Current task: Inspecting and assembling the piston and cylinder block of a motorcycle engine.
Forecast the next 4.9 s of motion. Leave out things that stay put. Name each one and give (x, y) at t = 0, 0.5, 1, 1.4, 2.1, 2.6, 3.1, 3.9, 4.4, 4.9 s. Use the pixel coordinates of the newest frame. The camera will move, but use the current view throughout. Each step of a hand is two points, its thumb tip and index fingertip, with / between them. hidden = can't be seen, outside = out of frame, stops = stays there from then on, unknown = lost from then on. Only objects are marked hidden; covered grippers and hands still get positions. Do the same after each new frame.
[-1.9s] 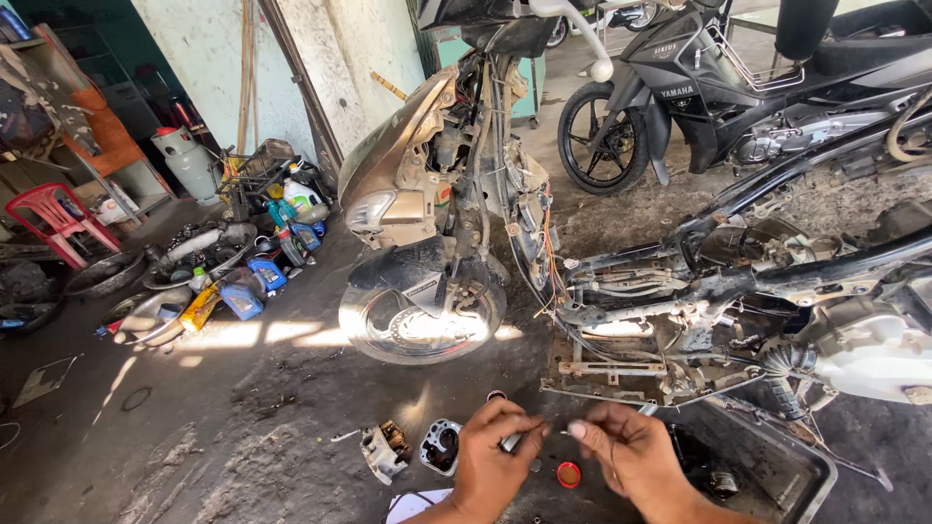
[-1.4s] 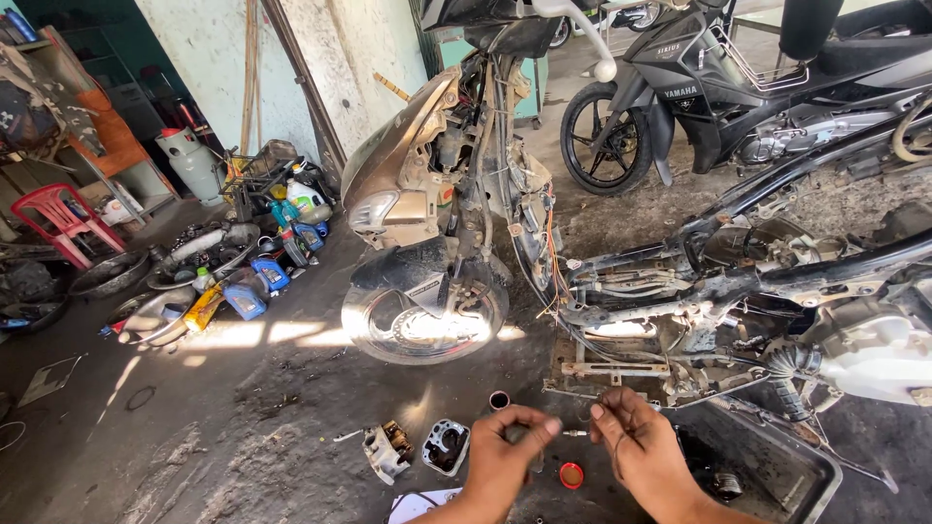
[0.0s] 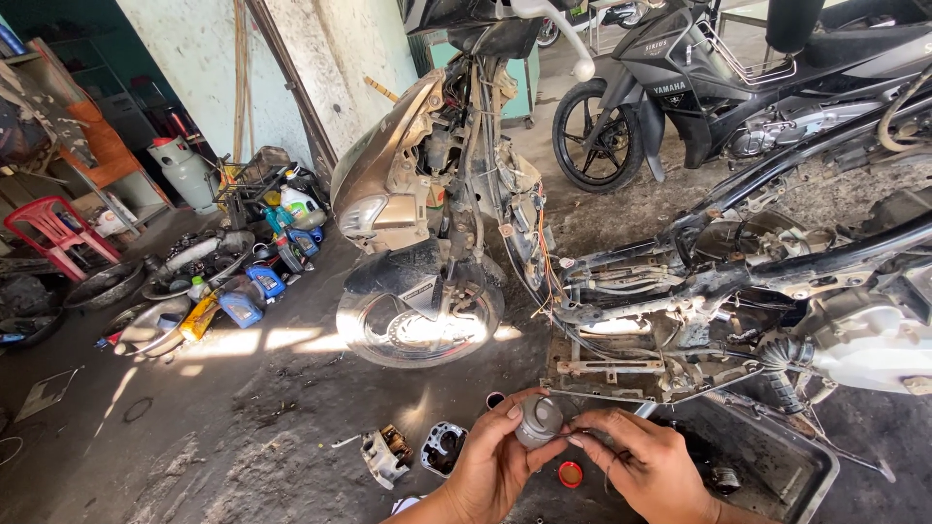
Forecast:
silver engine piston: (539, 421) (552, 431) stops
thin metal piston ring: (555, 410) (564, 405) (564, 410) (555, 420) (554, 414) (554, 422) (553, 423) (552, 422) (552, 427) (549, 429)
thin metal piston ring: (613, 479) (616, 481) (618, 481) (621, 484) (619, 484) (620, 489) (619, 489) (616, 492) (614, 502) (607, 504)
left hand: (516, 405)/(544, 392) (546, 433)/(544, 392) (547, 446)/(549, 380) (550, 446)/(539, 405) (552, 453)/(541, 390) (557, 458)/(545, 420) (555, 457)/(547, 420) (558, 460)/(543, 427) (554, 458)/(546, 431) (551, 454)/(552, 412)
right hand: (580, 443)/(580, 423) (584, 444)/(585, 418) (581, 453)/(579, 424) (580, 454)/(576, 420) (580, 451)/(578, 420) (579, 456)/(577, 423) (579, 460)/(577, 421) (578, 458)/(577, 422) (573, 462)/(573, 399) (569, 461)/(574, 403)

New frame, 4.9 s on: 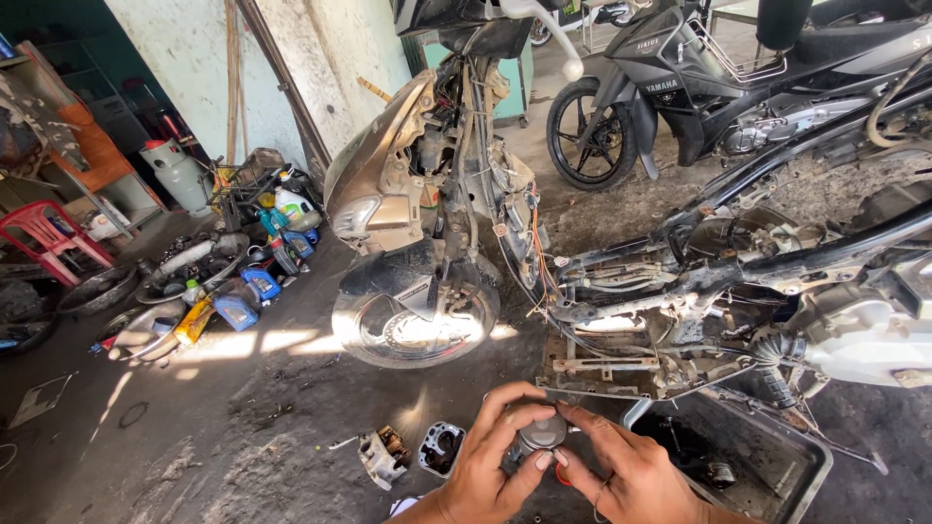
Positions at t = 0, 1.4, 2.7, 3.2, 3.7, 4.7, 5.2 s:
silver engine piston: (542, 431) (539, 416) (524, 432) (524, 445) (513, 440) (540, 432) (544, 426)
thin metal piston ring: (601, 502) (599, 480) (602, 464) (576, 428) (566, 422) (557, 416) (546, 417)
left hand: (544, 453)/(546, 411) (529, 413)/(522, 376) (514, 409)/(531, 400) (561, 446)/(556, 448) (554, 439)/(547, 441) (536, 435)/(552, 406) (556, 454)/(548, 395)
right hand: (564, 460)/(568, 402) (556, 434)/(561, 405) (570, 427)/(582, 407) (572, 438)/(576, 410) (583, 427)/(573, 415) (588, 426)/(581, 409) (585, 448)/(570, 427)

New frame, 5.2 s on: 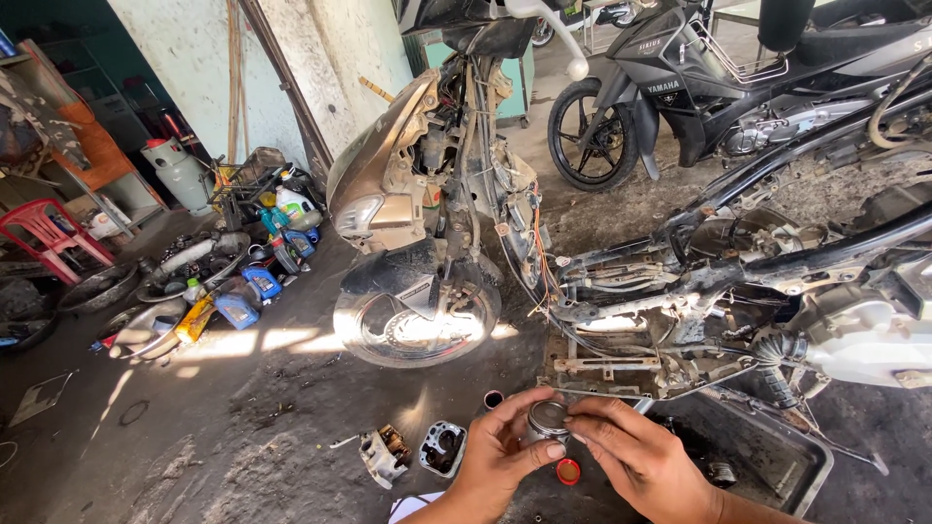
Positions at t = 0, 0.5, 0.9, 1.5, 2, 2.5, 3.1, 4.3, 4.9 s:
left hand: (559, 451)/(550, 393) (566, 458)/(547, 398) (566, 457)/(549, 422) (563, 462)/(548, 430) (552, 450)/(546, 439) (544, 445)/(538, 440) (543, 452)/(533, 426) (544, 451)/(530, 440) (530, 417)/(529, 401)
right hand: (588, 445)/(572, 425) (578, 453)/(570, 430) (576, 450)/(570, 431) (575, 452)/(568, 404) (573, 458)/(563, 402) (567, 456)/(563, 409) (569, 455)/(560, 408) (568, 439)/(543, 396) (574, 433)/(557, 405)

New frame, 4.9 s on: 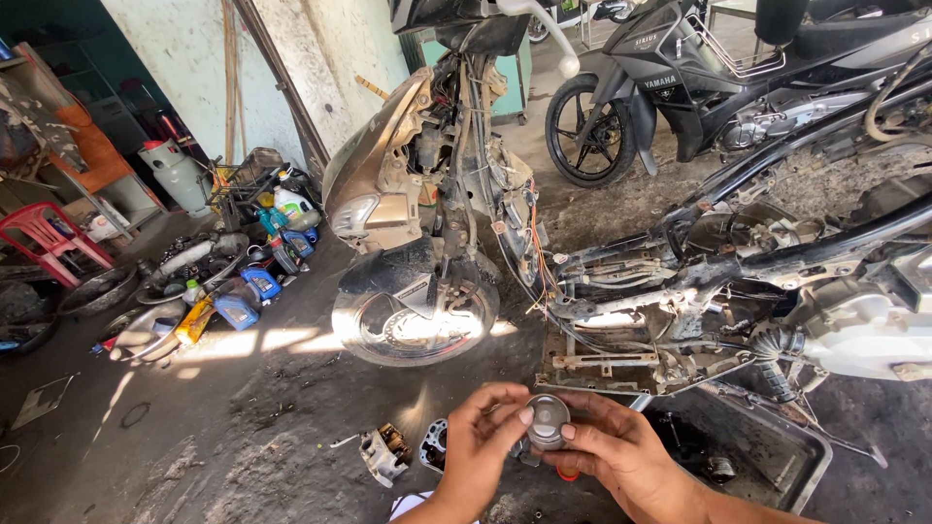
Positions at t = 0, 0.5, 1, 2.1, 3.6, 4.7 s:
left hand: (525, 414)/(525, 398) (524, 411)/(526, 419) (528, 414)/(529, 417) (549, 441)/(539, 391) (545, 445)/(537, 386) (541, 445)/(540, 386)
right hand: (570, 429)/(554, 402) (568, 433)/(556, 410) (571, 435)/(557, 406) (572, 442)/(562, 384) (568, 457)/(565, 384) (569, 454)/(569, 384)

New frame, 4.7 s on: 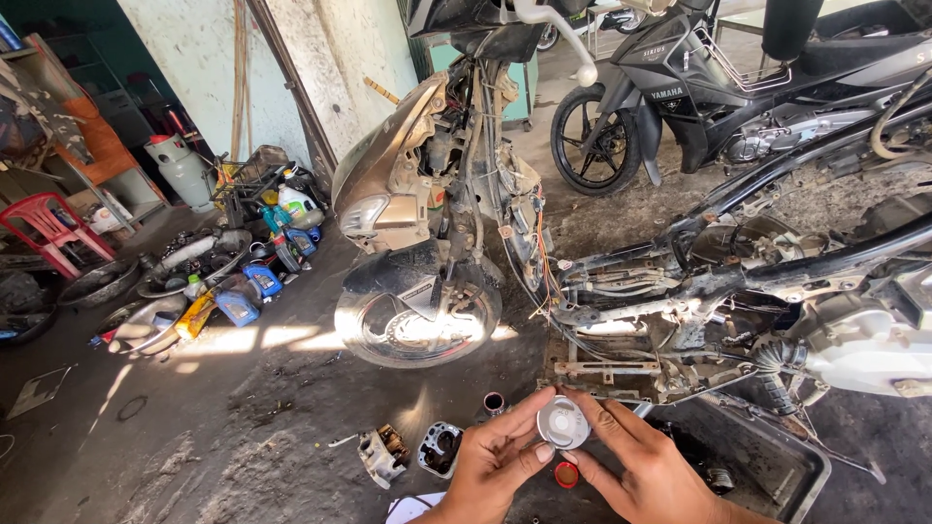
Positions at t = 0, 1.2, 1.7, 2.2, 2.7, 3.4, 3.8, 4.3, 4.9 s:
silver engine piston: (562, 424) (581, 412) (584, 420) (593, 408) (569, 457) (558, 465) stops
right hand: (577, 460)/(579, 390) (572, 439)/(584, 397) (574, 442)/(581, 414) (586, 432)/(602, 397) (567, 494)/(567, 435) (570, 502)/(559, 428) (569, 502)/(556, 441) stops

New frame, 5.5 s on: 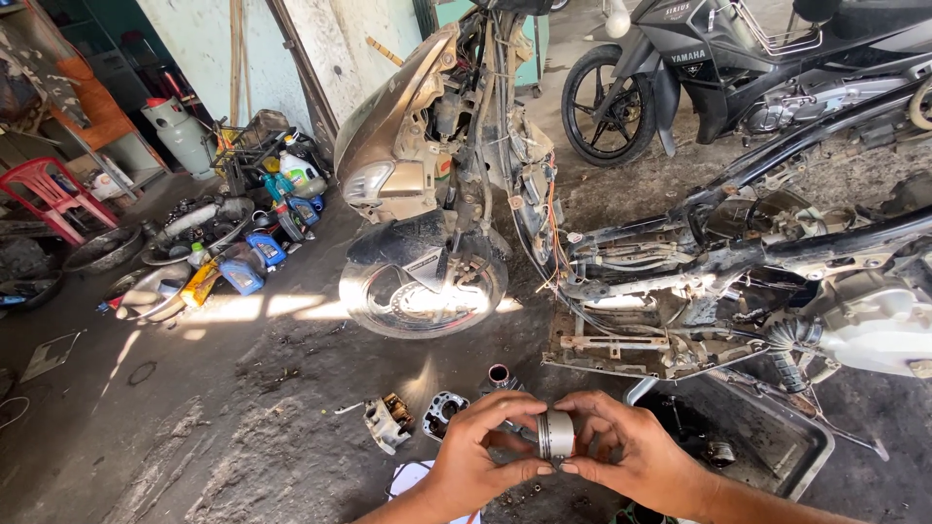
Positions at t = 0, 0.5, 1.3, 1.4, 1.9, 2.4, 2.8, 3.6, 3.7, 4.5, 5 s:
silver engine piston: (555, 435) (556, 441) (555, 449) (555, 449) (554, 443) (554, 443) (556, 440) (553, 453) stops
left hand: (548, 472)/(548, 405) (540, 464)/(541, 411) (542, 479)/(541, 419) (543, 482)/(540, 419) (548, 479)/(540, 416) (547, 481)/(540, 409) (542, 475)/(538, 410) (534, 471)/(531, 432) (534, 470)/(531, 434) (534, 480)/(533, 427) (542, 485)/(535, 418)
right hand: (570, 469)/(556, 407) (571, 474)/(557, 409) (573, 484)/(559, 421) (573, 483)/(558, 422) (577, 472)/(559, 423) (576, 475)/(561, 420) (572, 473)/(560, 413) (576, 478)/(562, 435) stops

